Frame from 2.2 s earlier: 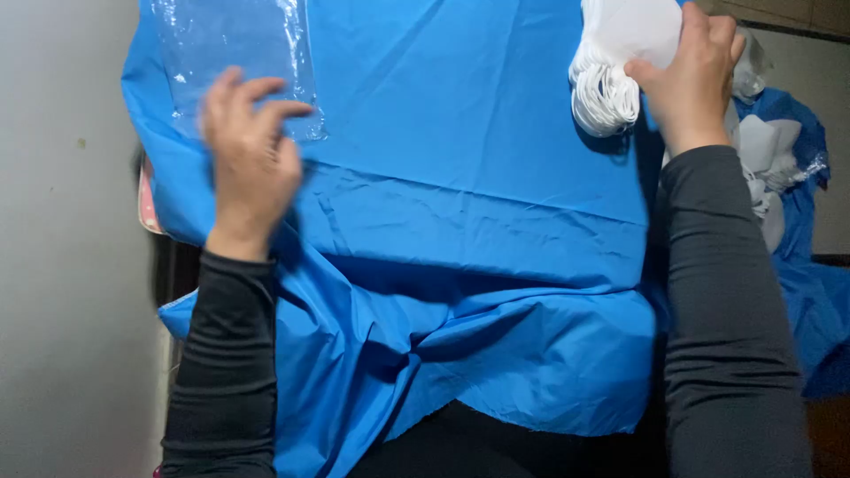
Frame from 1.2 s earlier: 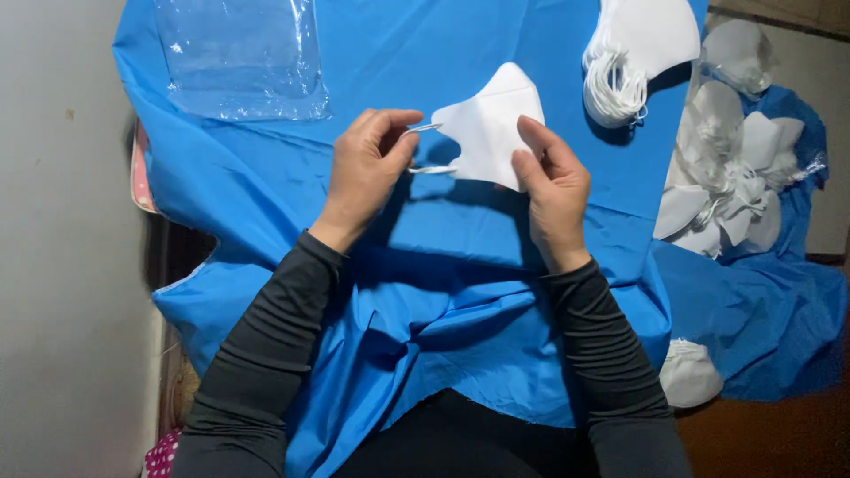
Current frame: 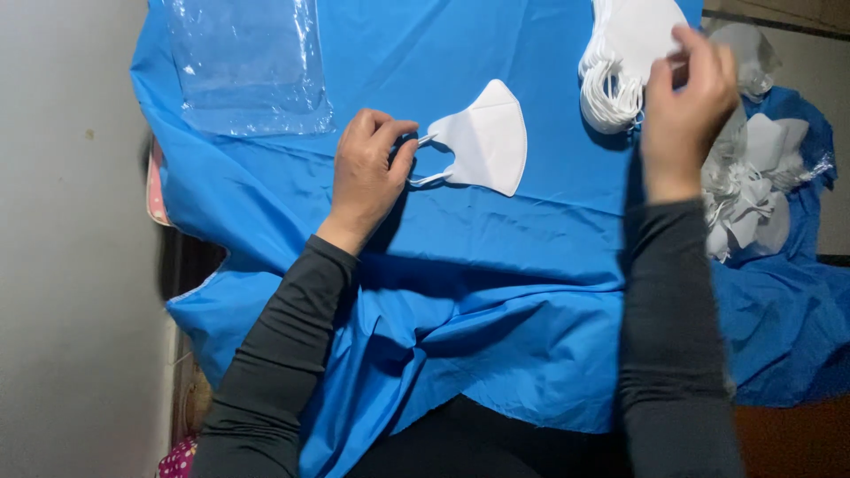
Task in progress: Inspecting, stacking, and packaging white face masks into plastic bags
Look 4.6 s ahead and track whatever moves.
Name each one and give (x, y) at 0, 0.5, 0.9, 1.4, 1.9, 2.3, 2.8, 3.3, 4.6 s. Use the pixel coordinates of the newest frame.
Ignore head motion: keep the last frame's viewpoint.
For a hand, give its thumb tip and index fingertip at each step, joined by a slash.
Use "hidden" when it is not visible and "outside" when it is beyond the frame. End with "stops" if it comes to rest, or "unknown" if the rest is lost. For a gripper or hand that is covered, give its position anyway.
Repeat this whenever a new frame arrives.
white face mask: (637, 29) (637, 15) (640, 17) (579, 112) (494, 147) (490, 143) (480, 139) stops
left hand: (412, 140)/(412, 126) (404, 134)/(410, 124) (404, 132)/(410, 122) (448, 189)/(434, 88) (434, 152)/(440, 122) (419, 151)/(428, 128) (414, 159)/(418, 131) (413, 153)/(414, 132) (413, 147)/(406, 119)
right hand: (671, 58)/(676, 32) (635, 52)/(678, 1) (659, 40)/(680, 10) (568, 134)/(595, 95) (514, 159)/(544, 114) (518, 146)/(539, 109) (515, 141)/(528, 107) (506, 140)/(513, 121) (638, 64)/(690, 15)

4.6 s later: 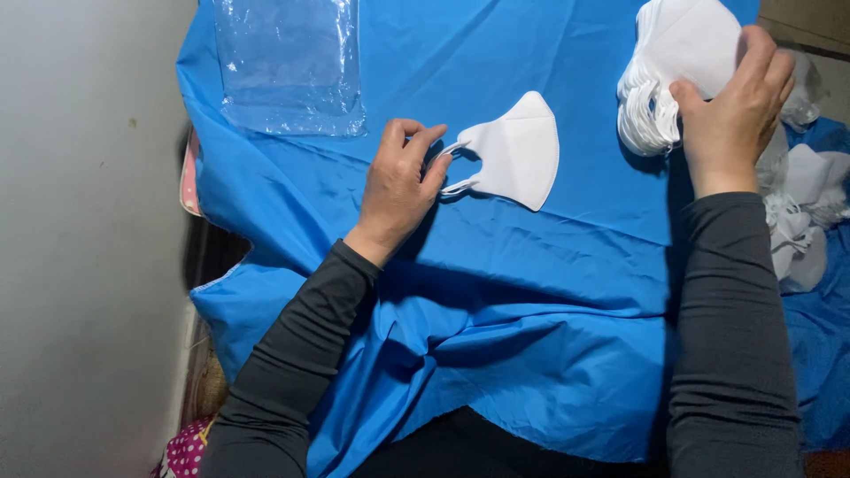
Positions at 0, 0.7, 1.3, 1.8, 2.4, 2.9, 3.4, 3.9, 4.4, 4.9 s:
white face mask: (693, 45) (694, 47) (698, 46) (690, 59) (547, 141) (522, 144) stops
left hand: (445, 155)/(441, 127) (445, 156)/(444, 128) (444, 157)/(443, 129) (445, 156)/(445, 129) (492, 191)/(484, 119) (452, 157)/(456, 135) (448, 159)/(448, 143) (457, 154)/(447, 131) stops
right hand: (683, 85)/(745, 38) (683, 85)/(756, 31) (685, 77)/(751, 33) (695, 77)/(739, 57) (575, 180)/(579, 151) (555, 168)/(572, 128) (545, 171)/(543, 147) (707, 72)/(738, 34) (698, 75)/(744, 30) (750, 63)/(740, 57)

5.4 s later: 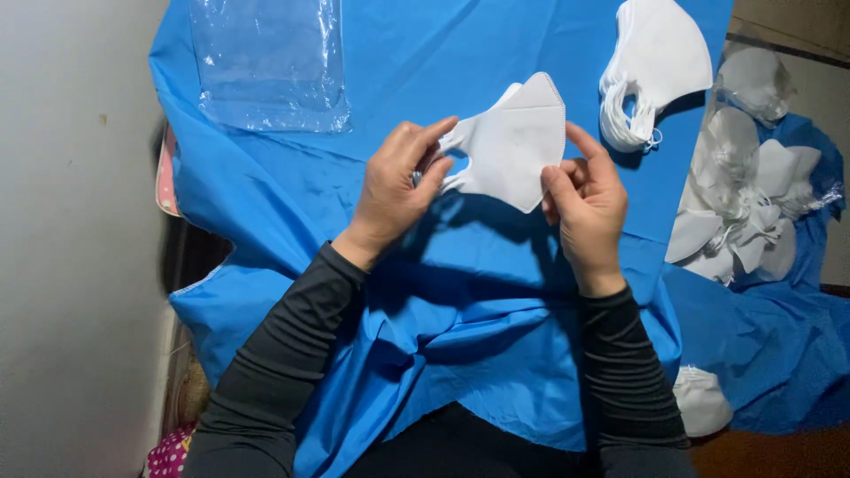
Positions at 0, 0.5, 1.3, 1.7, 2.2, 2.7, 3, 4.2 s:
white face mask: (665, 50) (665, 50) (665, 50) (665, 50) (665, 42) (598, 117) (511, 148) (505, 147)
left hand: (451, 159)/(453, 118) (435, 159)/(440, 134) (443, 158)/(434, 133) (441, 157)/(433, 129) (440, 157)/(435, 130) (471, 184)/(456, 103) (452, 157)/(452, 112) (443, 153)/(430, 126)
right hand: (547, 169)/(566, 127) (537, 164)/(546, 133) (571, 142)/(570, 117) (661, 81)/(724, 16) (661, 76)/(714, 26) (656, 140)/(652, 133) (544, 166)/(567, 123) (662, 73)/(679, 33)

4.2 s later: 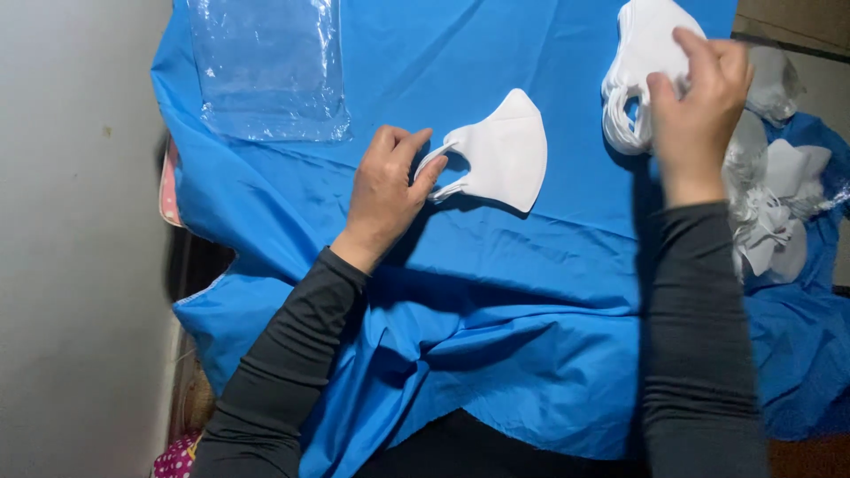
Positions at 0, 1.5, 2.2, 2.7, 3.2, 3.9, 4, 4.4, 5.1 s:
white face mask: (657, 42) (513, 166) (498, 151) (499, 151) (506, 150) (506, 150) (506, 150) (506, 150) hidden
white face mask: hidden (667, 55) (667, 55) (667, 55) (667, 55) (663, 52) (669, 47) (534, 152) (507, 150)
left hand: (441, 159)/(428, 131) (466, 181)/(458, 116) (442, 167)/(442, 139) (435, 167)/(433, 142) (443, 167)/(434, 135) (443, 167)/(435, 135) (444, 165)/(434, 132) (473, 191)/(456, 110) (438, 164)/(441, 132)
right hand: (663, 75)/(679, 34) (549, 186)/(565, 147) (534, 166)/(538, 140) (532, 162)/(529, 148) (678, 78)/(696, 43) (697, 61)/(711, 50) (714, 53)/(716, 55) (565, 174)/(575, 149) (544, 161)/(561, 127)

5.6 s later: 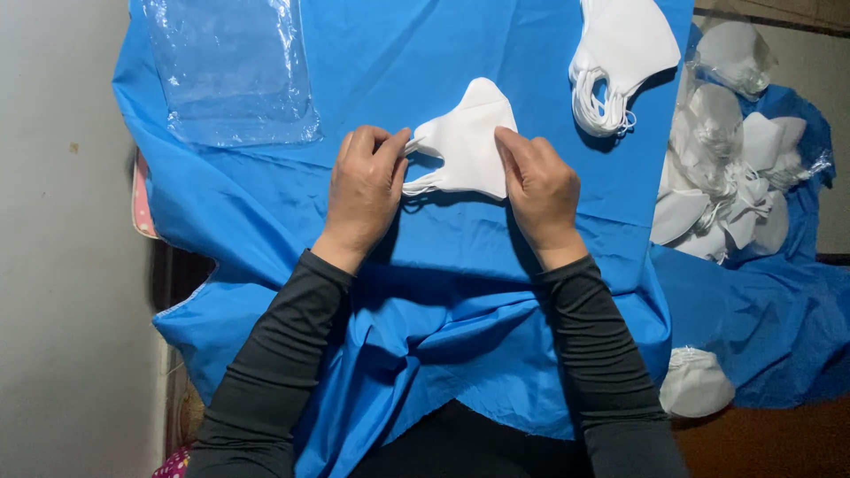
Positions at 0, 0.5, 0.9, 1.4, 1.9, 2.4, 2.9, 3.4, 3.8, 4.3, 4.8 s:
white face mask: (631, 40) (631, 40) (631, 40) (625, 27) (563, 98) (479, 135) (470, 140) stops
left hand: (403, 160)/(406, 134) (415, 157)/(400, 125) (415, 159)/(404, 126) (417, 161)/(405, 124) (435, 198)/(410, 98) (411, 155)/(409, 112) (409, 168)/(408, 130) (412, 165)/(405, 133) (412, 157)/(399, 124) stops
right hand: (502, 146)/(498, 132) (652, 71)/(656, 49) (636, 65)/(699, 7) (657, 57)/(672, 42) (603, 150)/(612, 137) (519, 161)/(541, 116) (511, 162)/(515, 128) (520, 157)/(516, 133) (647, 59)/(668, 19) (639, 61)/(679, 8) (673, 34)/(676, 4)

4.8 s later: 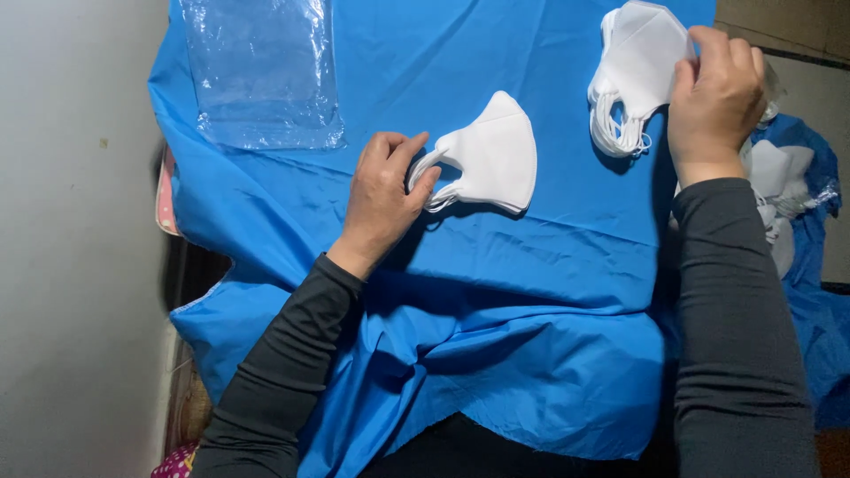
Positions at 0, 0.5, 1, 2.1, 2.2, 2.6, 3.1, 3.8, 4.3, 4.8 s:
white face mask: (647, 54) (637, 59) (637, 59) (637, 56) (638, 55) (648, 59) (502, 148) (493, 153) stops
left hand: (433, 170)/(423, 135) (434, 170)/(424, 135) (432, 172)/(423, 137) (432, 173)/(424, 137) (433, 174)/(425, 138) (434, 171)/(425, 137) (439, 169)/(427, 113) (429, 177)/(429, 142) stops
right hand: (690, 62)/(695, 34) (679, 75)/(678, 44) (659, 77)/(678, 56) (665, 76)/(681, 39) (669, 71)/(682, 44) (697, 60)/(700, 59) (536, 165)/(550, 133) (534, 165)/(538, 133) (570, 145)/(571, 116) (656, 81)/(710, 23)

